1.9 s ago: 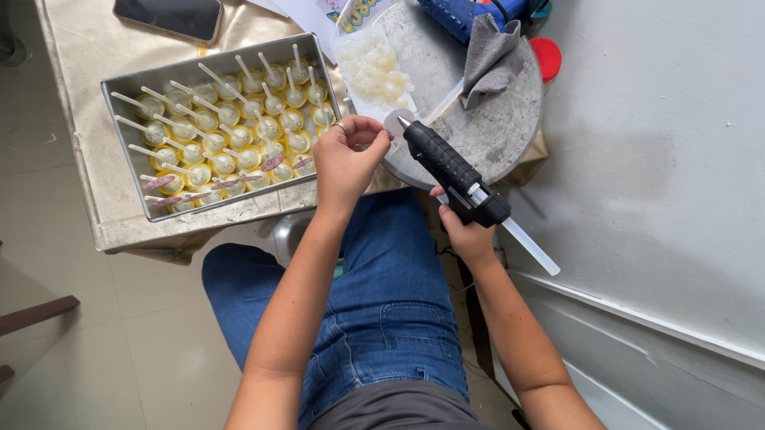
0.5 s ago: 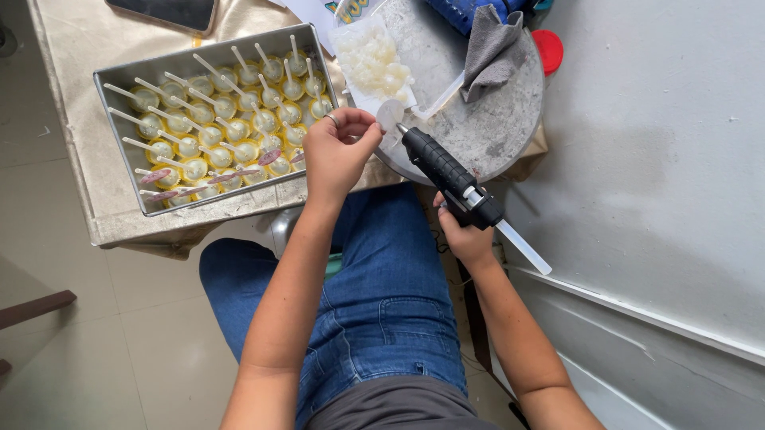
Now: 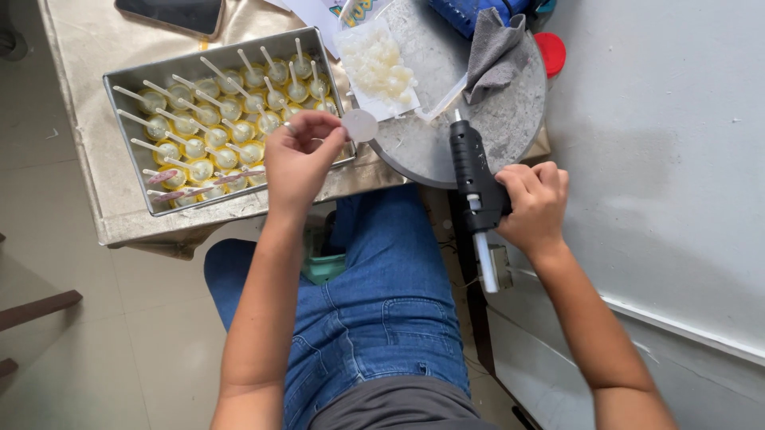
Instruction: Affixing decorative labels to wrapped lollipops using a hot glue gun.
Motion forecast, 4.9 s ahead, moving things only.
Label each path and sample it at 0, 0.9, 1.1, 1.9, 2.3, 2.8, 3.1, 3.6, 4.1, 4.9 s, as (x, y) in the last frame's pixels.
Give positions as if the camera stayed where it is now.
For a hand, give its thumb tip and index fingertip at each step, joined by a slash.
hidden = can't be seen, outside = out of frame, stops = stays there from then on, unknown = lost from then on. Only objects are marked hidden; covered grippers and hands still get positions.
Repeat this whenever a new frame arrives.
black hot glue gun: (476, 177) (432, 154) (428, 153) stops
round pink label: (359, 125) (305, 127) (304, 130) (322, 150) (339, 195) (326, 208) (327, 212) (323, 202) (311, 238) (298, 257)
round metal turntable: (454, 93) (440, 86) (438, 84) (443, 93) stops
left hand: (340, 131)/(337, 123) (285, 136)/(281, 128) (285, 139)/(282, 129) (302, 156)/(300, 145) (321, 199)/(323, 190) (303, 212)/(306, 201) (303, 217)/(304, 206) (321, 233)/(315, 220) (307, 259)/(296, 263) (294, 267)/(273, 273)
right hand: (486, 193)/(498, 179) (449, 183)/(449, 151) (446, 181)/(448, 147) (447, 173)/(453, 148) (358, 200)/(361, 197) (353, 212)/(348, 211) (350, 211)/(352, 215) (346, 203)/(350, 212) (331, 220)/(303, 193) (419, 235)/(427, 231)

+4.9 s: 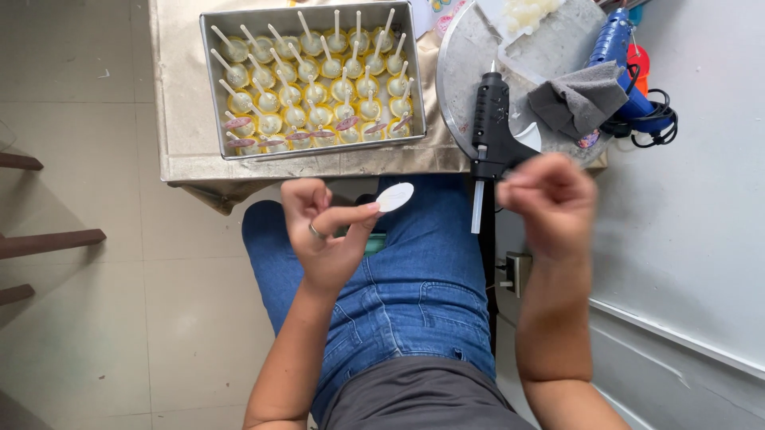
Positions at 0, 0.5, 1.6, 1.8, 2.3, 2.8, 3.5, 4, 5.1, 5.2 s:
round pink label: (394, 197) (367, 185) (283, 107) (261, 112) (261, 108) (268, 108) (272, 112) (263, 105) stops
left hand: (383, 209)/(373, 207) (354, 202)/(341, 206) (174, 161)/(161, 146) (232, 120)/(225, 108) (250, 112)/(242, 106) (259, 109)/(253, 105) (266, 114)/(258, 108) (238, 90)/(244, 77) (255, 96)/(249, 105) (257, 94)/(247, 105)
right hand: (520, 192)/(527, 190) (397, 191)/(388, 176) (299, 107)/(302, 100) (276, 109)/(278, 105) (275, 108)/(277, 102) (263, 94)/(264, 88) (286, 108)/(285, 104) stops

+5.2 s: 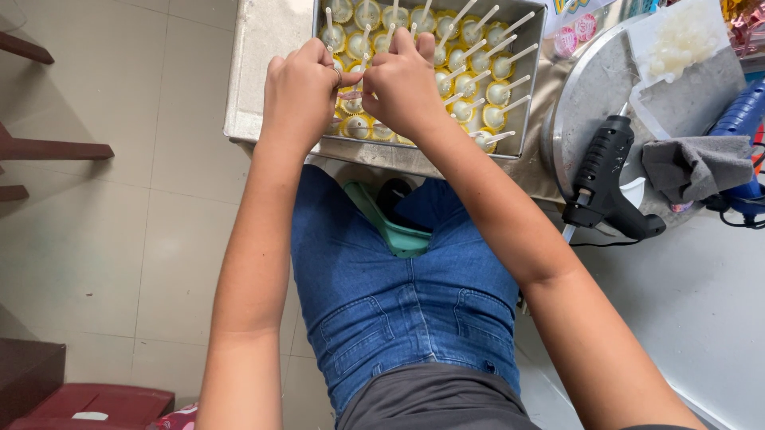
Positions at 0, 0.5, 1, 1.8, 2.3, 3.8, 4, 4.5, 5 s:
left hand: (348, 80)/(335, 90) (349, 79)/(337, 87) (351, 79)/(343, 84) (346, 82)/(344, 86) (349, 82)/(341, 85) (262, 107)/(262, 75) (285, 114)/(284, 85) (343, 71)/(343, 67) (352, 75)/(344, 72)
right hand: (371, 97)/(373, 95) (370, 95)/(371, 94) (367, 96)/(376, 92) (366, 98)/(377, 93) (358, 101)/(369, 96) (529, 176)/(524, 150) (532, 205)/(531, 189) (535, 229)/(543, 224) (552, 237)/(554, 232)

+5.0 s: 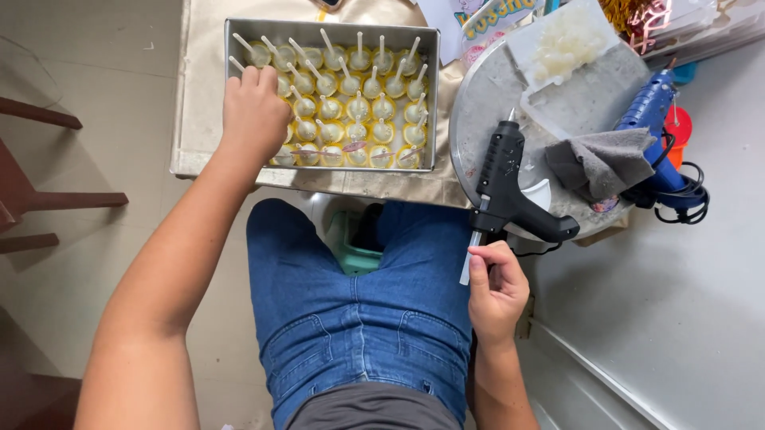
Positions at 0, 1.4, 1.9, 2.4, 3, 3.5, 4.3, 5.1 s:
round pink label: hidden hidden hidden hidden hidden hidden (655, 89) (482, 209)
stack of round pink labels: hidden hidden hidden hidden outside (593, 110) (601, 112) (601, 112)
clear plastic container: hidden hidden hidden hidden outside (601, 93) stops
left hand: (285, 117)/(277, 115) (286, 259)/(283, 234) (276, 270)/(279, 256) (252, 277)/(256, 263) (253, 257)/(258, 244) (289, 247)/(294, 234) (295, 242)/(300, 229) (464, 212)/(468, 202)
right hand: (471, 257)/(471, 252) (355, 358)/(341, 329) (481, 13)/(482, 4) (473, 20)/(480, 11) (569, 27)/(585, 15) (617, 112)/(623, 111) (650, 85)/(643, 72) (502, 218)/(500, 209)

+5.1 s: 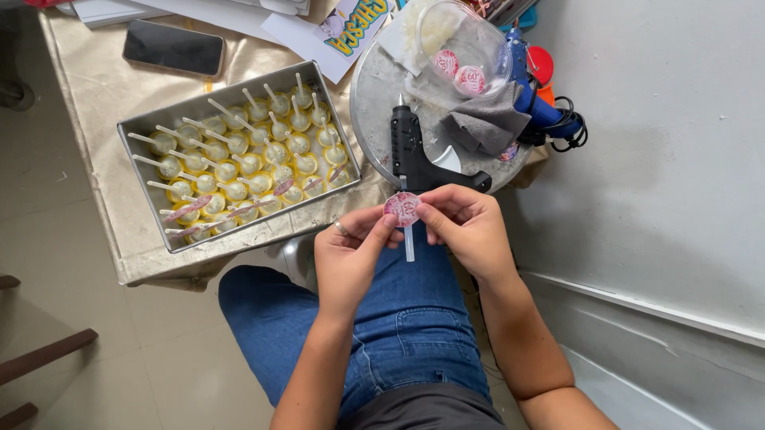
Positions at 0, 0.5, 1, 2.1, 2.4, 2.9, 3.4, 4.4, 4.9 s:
round pink label: (403, 209) (407, 230) (355, 258) (377, 242) (381, 243) (378, 244) (378, 257) (382, 249) (373, 268)
left hand: (388, 218)/(389, 207) (382, 232)/(396, 221) (351, 264)/(347, 247) (359, 255)/(353, 249) (359, 261)/(360, 250) (359, 262)/(360, 252) (357, 262)/(354, 248) (363, 257)/(360, 244) (355, 275)/(354, 274)
right hand: (422, 209)/(418, 202) (418, 220)/(408, 206) (460, 214)/(458, 200) (394, 258)/(389, 253) (398, 257)/(391, 254) (395, 258)/(391, 255) (391, 255)/(383, 236) (401, 247)/(401, 245) (391, 268)/(398, 264)

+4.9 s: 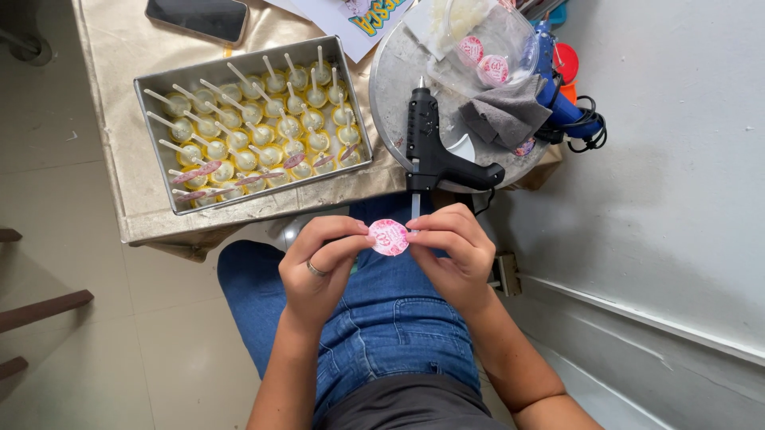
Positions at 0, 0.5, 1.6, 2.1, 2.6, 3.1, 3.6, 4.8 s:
round pink label: (387, 236) (342, 235) (402, 109) (463, 77) (516, 50) (476, 49) (439, 115) (389, 109)
round pink label: hidden hidden hidden hidden (529, 42) (485, 42) (445, 110) (471, 140)
stack of round pink labels: (493, 70) (493, 70) (525, 42) (557, 61) (545, 59) (529, 49) (492, 74) (492, 74)
left hand: (367, 243)/(369, 240) (325, 240)/(321, 234) (391, 103)/(390, 89) (490, 35)/(490, 25) (517, 42)/(521, 38) (470, 44)/(476, 27) (427, 113)/(434, 91) (366, 95)/(365, 86)
right hand: (404, 240)/(413, 234) (488, 35)/(477, 17) (525, 60)/(527, 34) (564, 65)/(556, 46) (550, 60)/(546, 45) (529, 51)/(536, 25) (446, 112)/(451, 87) (485, 139)/(481, 134)

